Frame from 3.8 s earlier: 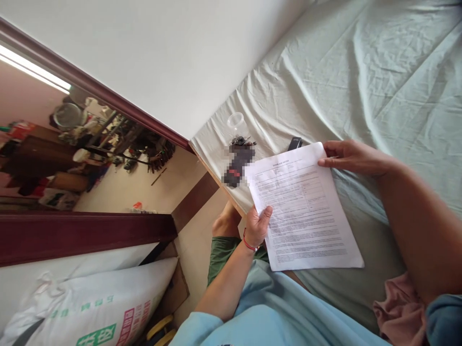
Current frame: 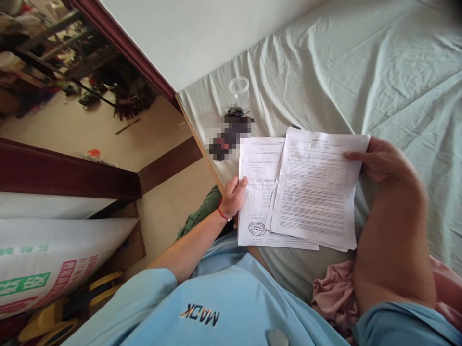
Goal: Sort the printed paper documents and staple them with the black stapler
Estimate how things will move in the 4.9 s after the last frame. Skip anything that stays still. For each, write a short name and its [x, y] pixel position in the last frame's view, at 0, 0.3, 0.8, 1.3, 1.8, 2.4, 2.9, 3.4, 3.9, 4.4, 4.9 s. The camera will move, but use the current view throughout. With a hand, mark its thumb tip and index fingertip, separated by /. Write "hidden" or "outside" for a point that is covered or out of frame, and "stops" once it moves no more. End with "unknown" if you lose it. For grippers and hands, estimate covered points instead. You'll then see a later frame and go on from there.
stack of printed paper documents: [300, 190] [301, 191] [300, 192] [304, 189] [311, 182] [303, 185] [304, 183] [301, 185] [287, 192] [283, 188] [279, 187]
right hand: [341, 156]/[344, 145] [345, 155]/[348, 142] [338, 165]/[343, 161] [346, 153]/[347, 151] [355, 150]/[361, 142] [344, 151]/[346, 148] [348, 151]/[351, 144] [334, 150]/[334, 146] [308, 151]/[306, 148] [306, 154]/[302, 152] [305, 156]/[309, 152]

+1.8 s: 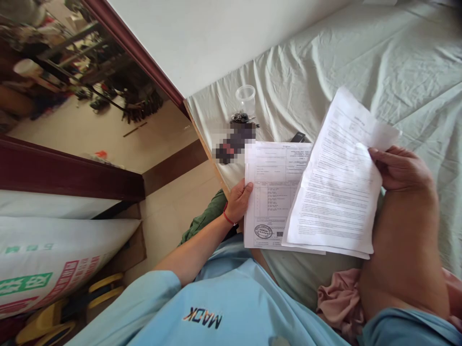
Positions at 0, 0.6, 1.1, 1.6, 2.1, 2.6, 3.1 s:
stack of printed paper documents: [316, 187] [308, 190] [308, 188] [305, 191] [292, 197] [288, 193] [284, 191]
right hand: [359, 157]/[366, 149] [349, 158]/[351, 154] [353, 158]/[355, 150] [339, 156]/[338, 153] [313, 157]/[311, 154] [311, 159]/[307, 158] [310, 162]/[313, 158]

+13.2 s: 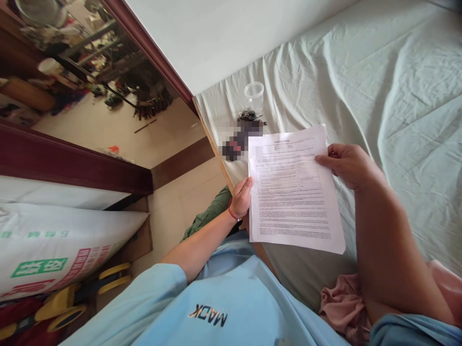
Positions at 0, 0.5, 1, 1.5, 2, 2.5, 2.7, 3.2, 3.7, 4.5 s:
stack of printed paper documents: [294, 189] [292, 190] [290, 191] [297, 201] [300, 210] [300, 214] [299, 215] [300, 221] stops
left hand: [252, 177]/[258, 184] [253, 177]/[261, 182] [254, 178]/[261, 183] [265, 186]/[274, 183] [268, 191]/[277, 192] [272, 174]/[272, 171] [277, 164]/[273, 173] [275, 168]/[272, 178] [283, 157]/[282, 164] [287, 150]/[298, 141]

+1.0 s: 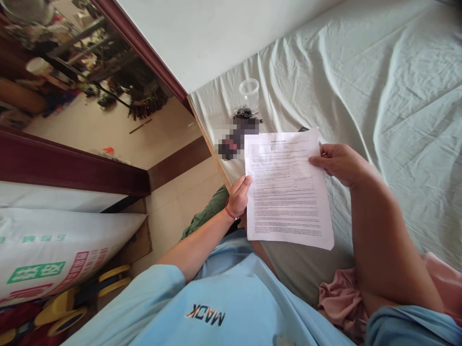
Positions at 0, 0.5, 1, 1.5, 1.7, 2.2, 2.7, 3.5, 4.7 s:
stack of printed paper documents: [287, 188] [294, 198] [297, 207] [296, 211] [295, 213] [297, 218] [298, 219] [298, 216] [300, 222]
left hand: [251, 176]/[258, 181] [261, 184]/[271, 181] [265, 189]/[274, 190] [268, 171]/[268, 168] [272, 161]/[269, 170] [272, 166]/[269, 176] [279, 154]/[278, 162] [283, 147]/[294, 138] [286, 158]/[292, 144]
right hand: [309, 159]/[313, 161] [305, 145]/[298, 128] [291, 154]/[279, 150] [294, 153]/[286, 161] [293, 154]/[286, 163] [298, 156]/[295, 165] [298, 158]/[297, 168] [305, 156]/[303, 167] [299, 160]/[299, 169]

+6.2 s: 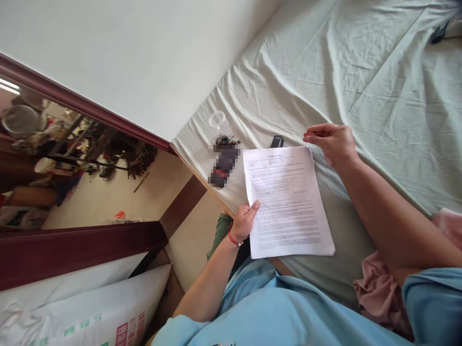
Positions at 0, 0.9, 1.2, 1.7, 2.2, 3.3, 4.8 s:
stack of printed paper documents: [287, 201] [285, 197] [284, 199] [273, 215] [283, 218] [292, 218] [306, 211]
left hand: [261, 201]/[268, 206] [256, 206]/[265, 213] [256, 207]/[264, 216] [246, 217]/[258, 216] [252, 218]/[262, 214] [255, 213]/[261, 208] [256, 209]/[260, 206]
right hand: [302, 134]/[309, 132] [311, 136]/[316, 148] [308, 137]/[314, 146] [337, 200]/[322, 197] [338, 203]/[321, 192] [316, 211]/[319, 206] [339, 206]/[341, 198]

